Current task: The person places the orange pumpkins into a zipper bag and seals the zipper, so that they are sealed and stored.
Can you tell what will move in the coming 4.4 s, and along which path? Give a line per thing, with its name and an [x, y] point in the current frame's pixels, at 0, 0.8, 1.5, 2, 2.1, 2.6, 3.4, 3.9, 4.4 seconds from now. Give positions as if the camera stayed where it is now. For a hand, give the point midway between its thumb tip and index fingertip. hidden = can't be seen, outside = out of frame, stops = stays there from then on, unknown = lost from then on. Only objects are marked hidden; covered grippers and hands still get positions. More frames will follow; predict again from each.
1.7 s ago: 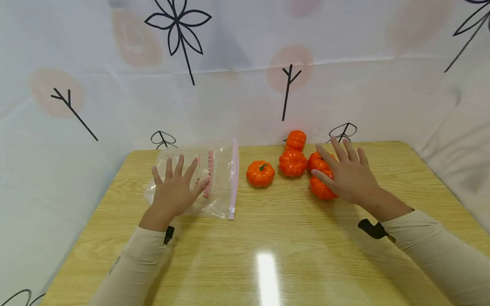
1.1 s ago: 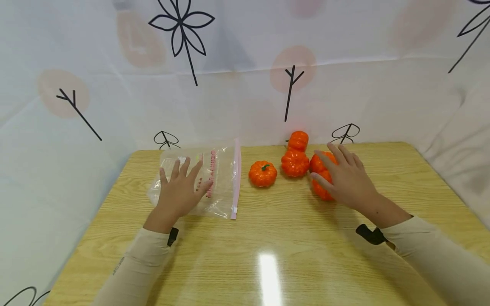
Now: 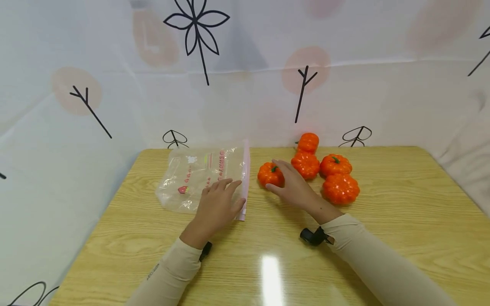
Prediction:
small orange pumpkin: [271, 176] [271, 180] [271, 187] [273, 191] stops
left hand: [249, 191] [249, 192] [249, 195] [248, 199] [247, 200] [248, 202] [251, 206] [247, 211] [246, 214]
right hand: [277, 173] [277, 180] [278, 188] [279, 193] stops

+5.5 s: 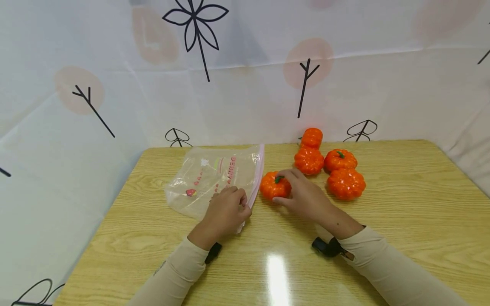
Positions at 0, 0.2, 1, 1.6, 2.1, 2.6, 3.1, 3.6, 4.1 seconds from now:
clear zipper bag with pink strip: [217, 183] [217, 183] [214, 184] [215, 185] [218, 186] [226, 189] [229, 192] stops
small orange pumpkin: [276, 186] [275, 183] [273, 185] [270, 181] [270, 185] [270, 186] [270, 190] stops
left hand: [251, 209] [251, 209] [252, 207] [252, 208] [256, 206] [263, 213] [266, 217] stops

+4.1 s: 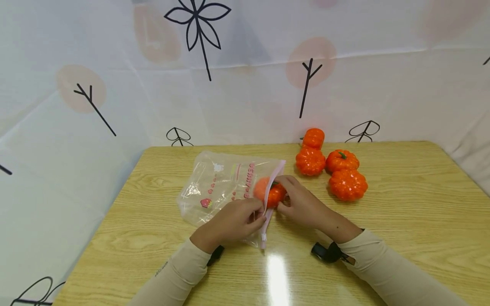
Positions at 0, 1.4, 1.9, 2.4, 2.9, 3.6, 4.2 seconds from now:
small orange pumpkin: [269, 193] [266, 191] [264, 191] [264, 190] [263, 191] [258, 189] [257, 189]

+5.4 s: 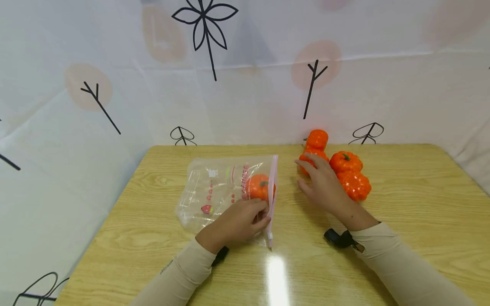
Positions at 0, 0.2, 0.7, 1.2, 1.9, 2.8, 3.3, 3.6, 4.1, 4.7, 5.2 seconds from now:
small orange pumpkin: [314, 163] [314, 163] [313, 162] [313, 163] [310, 168] [307, 174] [303, 176] [303, 177] [295, 183] [292, 184] [290, 186]
right hand: [305, 172] [308, 170] [312, 168] [313, 169] [311, 172] [309, 177] [304, 175] [303, 174] [299, 181] [295, 182] [295, 183]

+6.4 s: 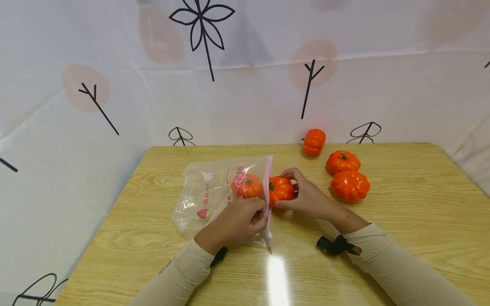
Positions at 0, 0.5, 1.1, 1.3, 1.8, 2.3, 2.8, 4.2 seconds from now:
small orange pumpkin: [279, 191] [277, 191] [274, 193] [274, 194] [273, 194] [273, 196] [271, 199] [263, 193]
right hand: [286, 190] [285, 190] [284, 192] [284, 193] [284, 194] [284, 198] stops

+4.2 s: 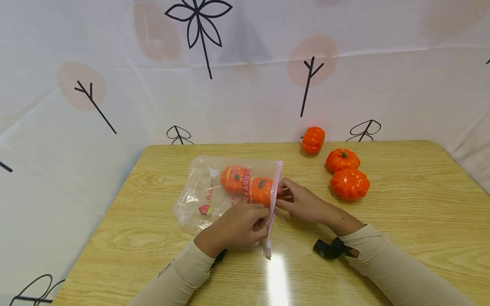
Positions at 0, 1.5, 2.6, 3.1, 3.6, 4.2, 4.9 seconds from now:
small orange pumpkin: [262, 192] [251, 182] stops
small orange pumpkin: [350, 184] [350, 184] [350, 184] [349, 184] [351, 185] [349, 187] [330, 194]
right hand: [283, 199] [279, 204] [332, 185] [346, 186] [349, 189] [348, 190] [329, 195]

